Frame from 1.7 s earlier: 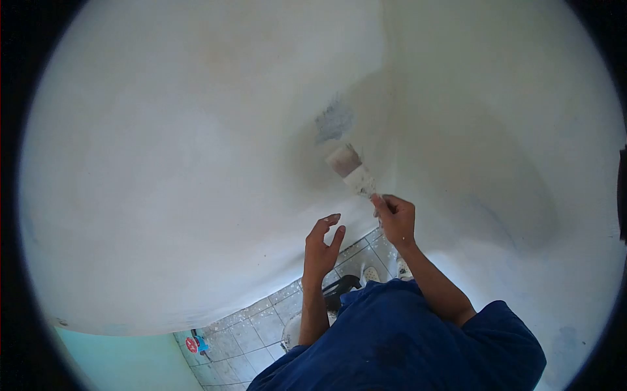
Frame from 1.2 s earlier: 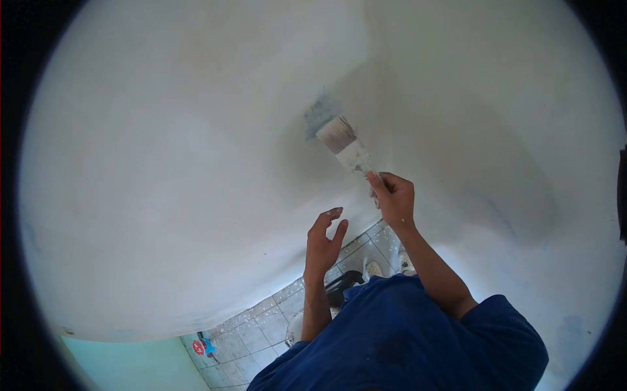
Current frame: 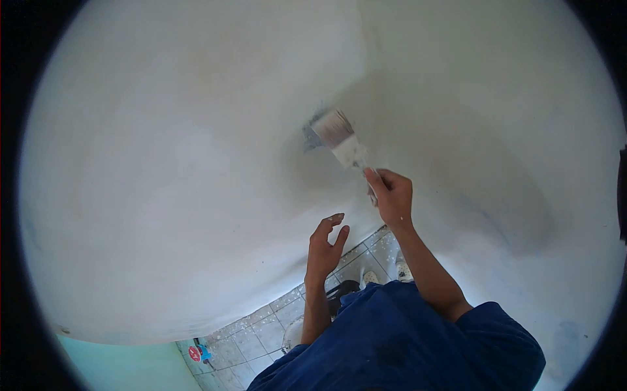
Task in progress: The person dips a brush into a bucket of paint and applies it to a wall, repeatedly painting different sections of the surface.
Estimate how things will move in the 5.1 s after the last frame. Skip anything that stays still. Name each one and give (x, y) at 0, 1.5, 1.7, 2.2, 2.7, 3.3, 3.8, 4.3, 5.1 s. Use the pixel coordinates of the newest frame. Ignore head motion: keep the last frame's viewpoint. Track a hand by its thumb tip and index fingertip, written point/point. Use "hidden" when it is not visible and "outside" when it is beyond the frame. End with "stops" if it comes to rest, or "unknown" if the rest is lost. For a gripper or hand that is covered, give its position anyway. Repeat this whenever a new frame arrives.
paint-covered flat brush: (347, 150) (343, 145) (357, 180) (357, 186) (347, 176) (344, 157) (347, 163) (344, 139) (337, 152)
right hand: (366, 170)/(366, 186) (364, 168)/(365, 185) (370, 193)/(372, 207) (372, 199)/(374, 211) (364, 193)/(367, 208) (363, 177)/(367, 196) (366, 181)/(367, 195) (364, 159)/(366, 178) (357, 170)/(361, 187)

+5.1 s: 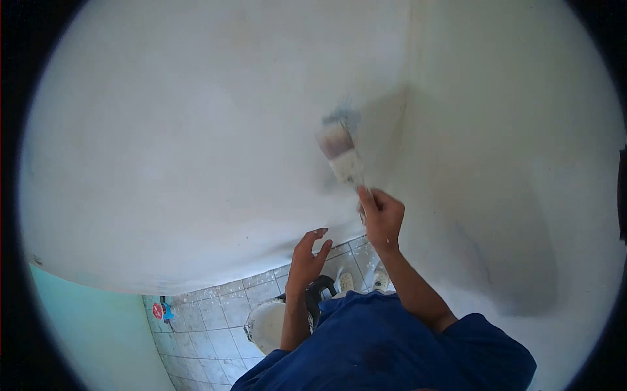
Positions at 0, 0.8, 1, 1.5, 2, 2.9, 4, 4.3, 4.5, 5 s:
paint-covered flat brush: (345, 163) (336, 172) (342, 115) (277, 231) (271, 324) (278, 322) (353, 224) (387, 184) (394, 189) (389, 177)
left hand: (331, 243)/(325, 232) (314, 239)/(309, 229) (307, 240)/(303, 231) (256, 273)/(252, 266) (283, 346)/(273, 353) (293, 345)/(278, 353) (303, 274)/(294, 260) (332, 261)/(326, 245) (339, 280)/(334, 265) (332, 270)/(326, 255)
right hand: (361, 190)/(360, 208) (351, 190)/(351, 207) (356, 141)/(358, 166) (291, 239)/(299, 248) (272, 318)/(274, 314) (285, 318)/(286, 312) (372, 246)/(368, 252) (395, 213)/(389, 220) (400, 218)/(394, 221) (398, 204)/(392, 206)

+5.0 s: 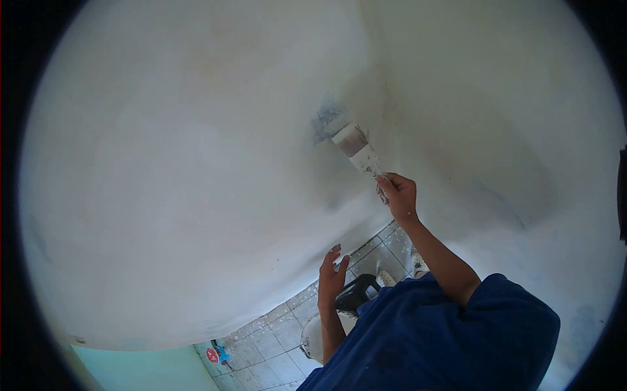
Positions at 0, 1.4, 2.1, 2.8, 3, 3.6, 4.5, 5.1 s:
paint-covered flat brush: (362, 157) (356, 161) (358, 158) (350, 148) (360, 170) (354, 148) (344, 139) (351, 158)
right hand: (378, 177)/(375, 181) (372, 181)/(369, 185) (375, 181)/(373, 187) (368, 171)/(365, 179) (373, 188)/(372, 197) (372, 173)/(371, 182) (365, 166)/(368, 182) (373, 183)/(373, 193)

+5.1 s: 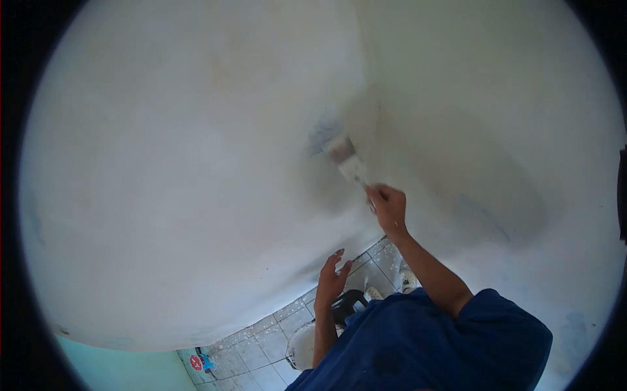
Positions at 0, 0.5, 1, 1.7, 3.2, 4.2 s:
paint-covered flat brush: (351, 167) (343, 177) (345, 184) (344, 155) (351, 159) (368, 197)
right hand: (368, 188)/(368, 198) (359, 193)/(359, 203) (359, 198)/(360, 207) (362, 180)/(362, 192) (368, 183)/(366, 190) (379, 208)/(381, 219)

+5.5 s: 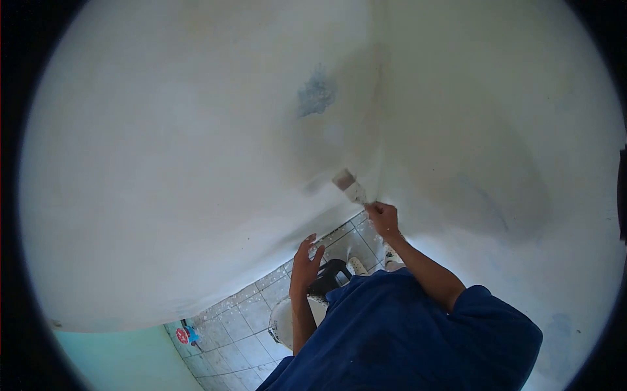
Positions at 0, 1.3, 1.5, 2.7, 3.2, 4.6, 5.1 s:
paint-covered flat brush: (353, 191) (331, 137) (295, 108) (426, 296) (433, 344) (303, 372) (303, 341)
left hand: (324, 247)/(315, 236) (326, 249)/(318, 235) (327, 249)/(320, 235) (369, 320)/(363, 304) (392, 385)/(385, 374) (285, 373)/(279, 364) (293, 358)/(281, 350)
right hand: (366, 202)/(368, 210) (356, 173)/(361, 193) (324, 141)/(330, 166) (435, 311)/(430, 315) (441, 353)/(438, 356) (316, 382)/(324, 380) (311, 344)/(316, 341)

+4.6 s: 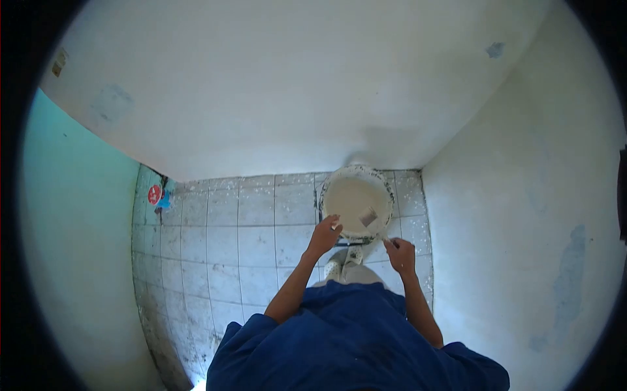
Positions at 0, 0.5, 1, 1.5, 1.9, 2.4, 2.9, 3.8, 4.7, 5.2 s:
paint-covered flat brush: (375, 226) (359, 213) (357, 213) (369, 220) (370, 225) (369, 225) (387, 224) hidden hidden hidden
left hand: (342, 228)/(337, 217) (338, 227)/(328, 214) (333, 230)/(328, 216) (331, 238)/(328, 220) (330, 240)/(329, 217) (331, 242)/(331, 219) (335, 237)/(333, 217) (506, 343)/(516, 332) unknown
right hand: (387, 241)/(391, 245) (369, 218)/(372, 218) (362, 215)/(364, 215) (371, 237)/(372, 235) (371, 239)/(371, 241) (371, 241)/(371, 240) (385, 239)/(383, 237) outside unknown

